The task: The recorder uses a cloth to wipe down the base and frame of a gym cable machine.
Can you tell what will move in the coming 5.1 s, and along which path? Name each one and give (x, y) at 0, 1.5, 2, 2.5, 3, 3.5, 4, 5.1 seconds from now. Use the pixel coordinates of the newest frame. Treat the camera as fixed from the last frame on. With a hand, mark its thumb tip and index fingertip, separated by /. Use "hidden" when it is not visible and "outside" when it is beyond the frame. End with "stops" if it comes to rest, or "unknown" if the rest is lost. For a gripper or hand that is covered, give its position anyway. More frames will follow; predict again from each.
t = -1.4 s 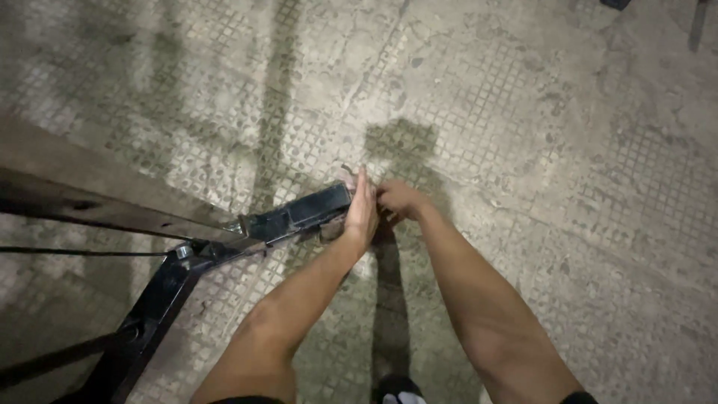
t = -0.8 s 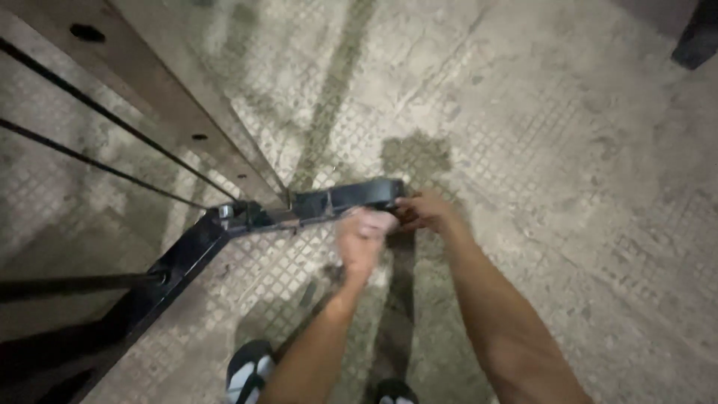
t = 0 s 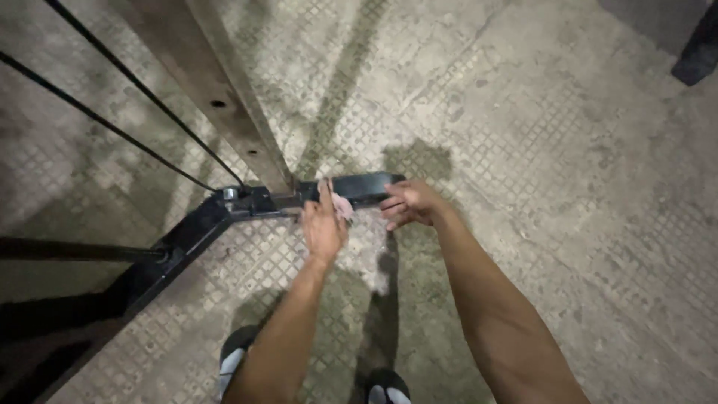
pink cloth: (341, 208) (334, 238) (389, 216) (364, 233) (374, 215) (328, 216) (399, 208) (326, 230)
left hand: (340, 217)/(324, 179) (343, 239)/(330, 226) (386, 208)/(379, 213) (346, 212)/(349, 210) (370, 204)/(370, 203) (364, 202)/(371, 199) (396, 194)/(402, 199) (325, 239)/(312, 226)
right hand: (389, 188)/(385, 196) (395, 191)/(391, 195) (416, 200)/(411, 207) (397, 202)/(395, 210) (391, 201)/(389, 207) (388, 194)/(388, 208) (416, 204)/(414, 219) (375, 203)/(376, 217)

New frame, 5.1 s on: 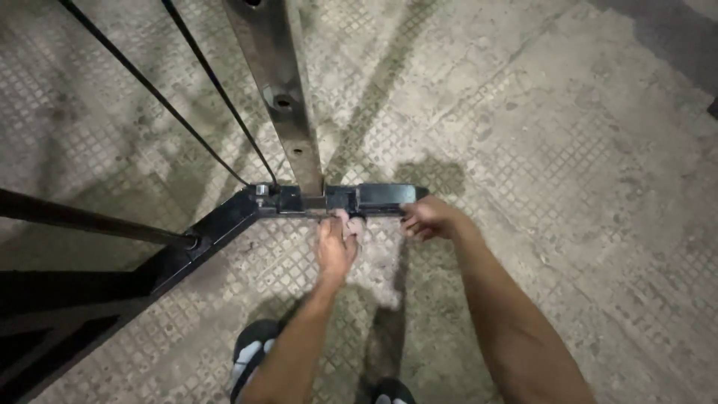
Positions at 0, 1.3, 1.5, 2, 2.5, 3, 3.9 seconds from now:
pink cloth: (350, 227) (318, 164) (311, 168) (330, 162) (331, 171) (330, 180) (355, 233)
left hand: (349, 235)/(337, 220) (330, 155)/(277, 132) (328, 161)/(287, 157) (329, 144)/(283, 128) (331, 155)/(277, 143) (344, 178)/(313, 183) (340, 203)/(339, 173)
right hand: (402, 206)/(401, 220) (343, 194)/(342, 200) (334, 175)/(330, 181) (355, 166)/(344, 172) (352, 161)/(329, 164) (363, 181)/(350, 169) (398, 215)/(394, 216)

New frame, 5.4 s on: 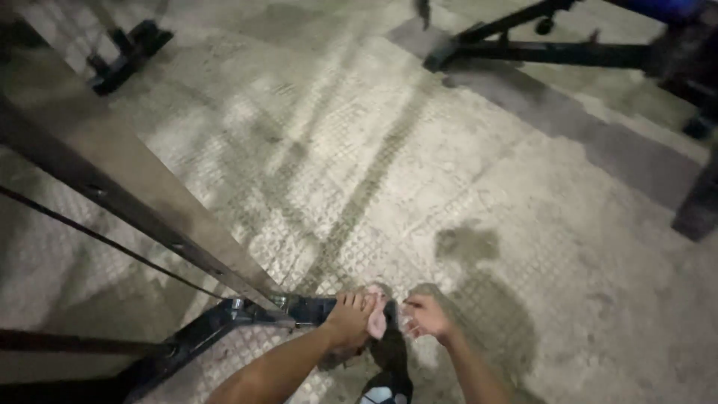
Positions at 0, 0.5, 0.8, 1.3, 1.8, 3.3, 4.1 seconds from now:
pink cloth: (375, 315) (394, 293) (406, 281) (420, 265) (422, 241) (351, 250) (353, 266)
left hand: (371, 336)/(376, 296) (391, 301)/(388, 293) (397, 290)/(395, 284) (414, 254)/(407, 248) (424, 233)/(412, 234) (355, 263)/(340, 283) (353, 266)/(347, 278)
right hand: (405, 306)/(403, 306) (437, 265)/(433, 275) unknown

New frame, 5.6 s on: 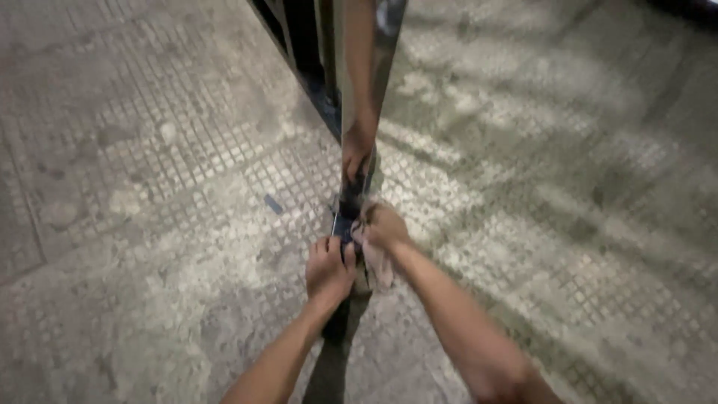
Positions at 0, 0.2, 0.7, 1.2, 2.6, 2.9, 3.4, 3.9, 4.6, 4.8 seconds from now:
pink cloth: (376, 252) (382, 236) (381, 214) (385, 216) (379, 217) (390, 202) (382, 210) (385, 201) (387, 190) (381, 209)
left hand: (350, 246)/(337, 240) (349, 246)/(337, 240) (354, 256)/(342, 249) (361, 257)/(348, 250) (369, 261)/(355, 256) (370, 262)/(356, 254) (369, 259)/(354, 249) (371, 255)/(356, 245) stops
right hand: (365, 221)/(367, 207) (367, 212)/(368, 206) (368, 231)/(369, 224) (377, 230)/(380, 225) (377, 226)/(382, 211) (378, 205)/(378, 199) (369, 224)/(373, 215) (375, 222)/(383, 216) (378, 211)/(380, 203) (373, 222)/(372, 221)

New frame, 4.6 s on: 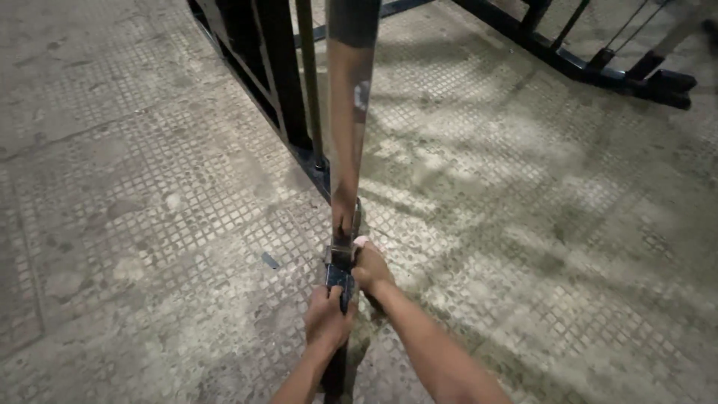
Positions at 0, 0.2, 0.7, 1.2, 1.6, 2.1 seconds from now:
pink cloth: (362, 245) (360, 263) (366, 239) (361, 264) (373, 285) (374, 294)
left hand: (353, 303)/(339, 295) (352, 303)/(338, 295) (356, 298)/(336, 277) (355, 293)/(336, 270) (356, 290)/(344, 276) (359, 307)/(358, 282)
right hand: (357, 264)/(357, 257) (354, 276)/(353, 275) (359, 258)/(362, 247) (355, 283)/(349, 276) (354, 332)/(358, 326) (350, 317)/(345, 319)

